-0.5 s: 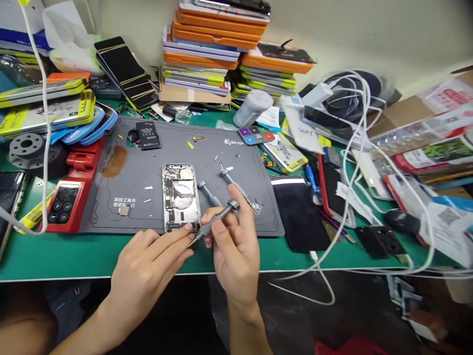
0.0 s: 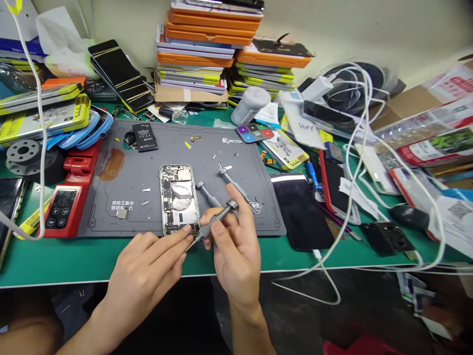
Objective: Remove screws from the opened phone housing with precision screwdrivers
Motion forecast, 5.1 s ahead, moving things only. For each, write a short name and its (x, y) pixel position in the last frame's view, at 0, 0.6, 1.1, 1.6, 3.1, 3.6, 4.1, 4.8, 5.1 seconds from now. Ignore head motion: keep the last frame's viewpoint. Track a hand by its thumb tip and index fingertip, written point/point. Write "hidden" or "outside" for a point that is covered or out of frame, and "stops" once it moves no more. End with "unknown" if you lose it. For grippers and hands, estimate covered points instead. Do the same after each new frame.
gray precision screwdriver: (215, 220) (212, 221) (212, 222) (212, 222) (202, 220) (189, 223) (189, 227) (183, 218) (169, 217)
left hand: (178, 252)/(192, 239) (179, 255)/(193, 240) (181, 255)/(193, 240) (180, 254)/(192, 239) (177, 258)/(191, 242) (179, 255)/(191, 241) (127, 230)/(141, 220) (128, 233)/(137, 225) (130, 236)/(139, 227)
right hand: (217, 219)/(226, 187) (215, 221)/(224, 189) (214, 221)/(222, 190) (215, 221)/(222, 189) (189, 227)/(207, 208) (199, 232)/(197, 216) (206, 226)/(200, 214) (179, 227)/(193, 210) (168, 228)/(173, 205)

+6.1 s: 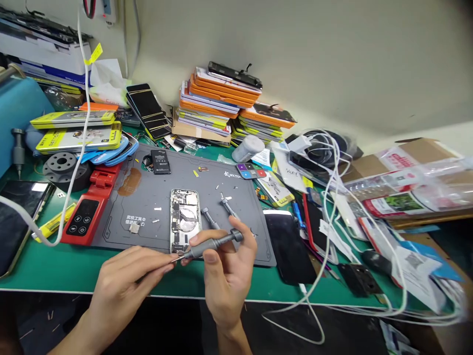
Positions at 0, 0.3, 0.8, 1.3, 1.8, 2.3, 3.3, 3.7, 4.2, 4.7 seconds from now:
gray precision screwdriver: (211, 245) (207, 246) (205, 247) (230, 242) (220, 258) (214, 257) (224, 256) (218, 259) stops
left hand: (168, 263)/(178, 263) (166, 270)/(181, 266) (163, 268)/(181, 273) (168, 275)/(180, 269) (171, 271)/(176, 275) (171, 271)/(178, 276) (173, 273)/(179, 274) (178, 269)/(182, 266) (175, 267)/(184, 265) (175, 266)/(184, 265)
right hand: (213, 250)/(230, 219) (209, 248)/(223, 217) (206, 250)/(218, 217) (237, 245)/(248, 212) (214, 259)/(236, 257) (213, 258)/(228, 254) (217, 255)/(241, 250) (212, 262)/(239, 247) (212, 268)/(234, 248) (208, 268)/(229, 249)

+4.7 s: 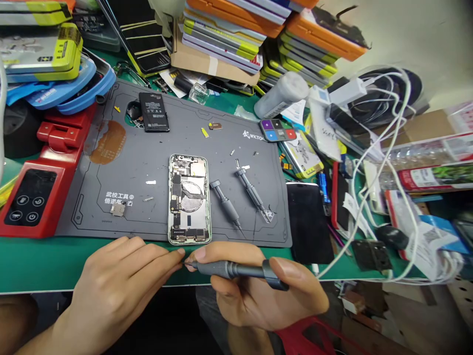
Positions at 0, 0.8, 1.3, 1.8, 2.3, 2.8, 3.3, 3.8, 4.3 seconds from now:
gray precision screwdriver: (233, 269) (267, 256) (236, 251) (231, 256) (239, 257) (236, 257) (266, 256) (246, 258) (249, 255)
left hand: (166, 261)/(179, 258) (169, 263)/(179, 262) (170, 260)/(177, 259) (171, 260)/(178, 260) (148, 261)/(162, 254) (132, 230)/(150, 225) (166, 252)/(161, 265) (168, 254)/(178, 261) (166, 254)/(180, 261)
right hand: (213, 270)/(264, 267) (235, 250)/(320, 255) (219, 249)/(281, 251) (230, 263)/(264, 263) (254, 266)/(292, 267) (222, 256)/(275, 263) (258, 258)/(357, 232) (242, 259)/(319, 231) (245, 257)/(317, 225)

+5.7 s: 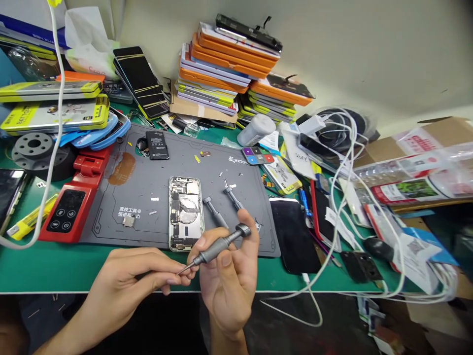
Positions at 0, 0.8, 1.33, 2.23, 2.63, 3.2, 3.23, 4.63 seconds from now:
gray precision screwdriver: (218, 247) (220, 248) (244, 244) (234, 248) (232, 249) (230, 252) (232, 250) (229, 242)
left hand: (176, 274)/(191, 278) (176, 276)/(194, 279) (188, 283)/(196, 283) (192, 279)/(195, 288) stops
right hand: (226, 248)/(242, 213) (228, 250)/(243, 214) (250, 244)/(273, 211) (219, 252)/(258, 244) unknown

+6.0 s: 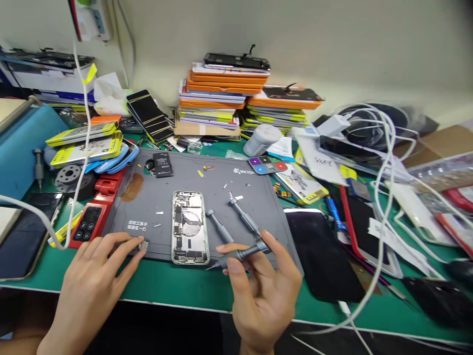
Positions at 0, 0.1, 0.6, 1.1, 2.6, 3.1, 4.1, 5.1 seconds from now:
gray precision screwdriver: (240, 254) (244, 254) (247, 255) (244, 250) (244, 245) (243, 247) stops
small square metal phone part: (143, 246) (146, 245) (180, 237) (180, 242) (186, 241) (187, 242) (182, 242) (182, 242)
left hand: (141, 254)/(141, 240) (145, 253)/(144, 241) (175, 244)/(181, 236) (163, 258)/(179, 248) (166, 243)/(187, 238) (178, 243)/(187, 242) (157, 255)/(185, 244) (164, 254)/(185, 243)
right hand: (232, 259)/(263, 235) (233, 260)/(265, 235) (236, 262)/(268, 234) (234, 256)/(260, 228) (232, 251)/(261, 225) (232, 253)/(261, 227) (231, 251)/(257, 224) (232, 252)/(257, 225)

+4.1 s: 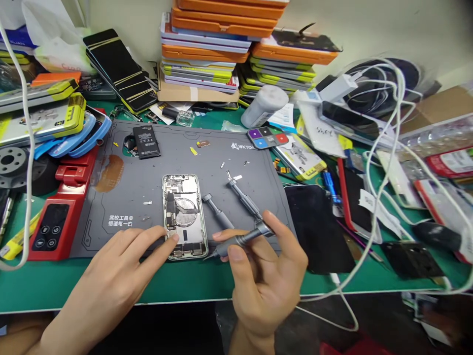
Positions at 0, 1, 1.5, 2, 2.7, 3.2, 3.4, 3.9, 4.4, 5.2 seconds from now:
gray precision screwdriver: (242, 239) (236, 237) (194, 247) (177, 250) (177, 253) (239, 259) (269, 263) (191, 266) stops
gray precision screwdriver: (245, 199) (245, 199) (245, 199) (245, 199) (245, 199) (245, 199) (245, 199) (245, 199) (229, 192) (144, 228)
left hand: (144, 256)/(176, 239) (152, 254)/(176, 239) (163, 257)/(172, 236) (159, 260)/(172, 239) (162, 259)/(170, 240) (162, 260)/(169, 241) (160, 260)/(168, 242) (160, 258)/(167, 235) (155, 258)/(165, 240) (152, 264)/(161, 246)
right hand: (231, 245)/(267, 215) (231, 245)/(265, 216) (193, 239)/(185, 229) (192, 237)/(177, 230) (194, 243)/(176, 231) (241, 240)/(268, 206) (272, 228)/(332, 191) (310, 212)/(299, 184) (229, 191)/(226, 190) (154, 236)/(150, 207)

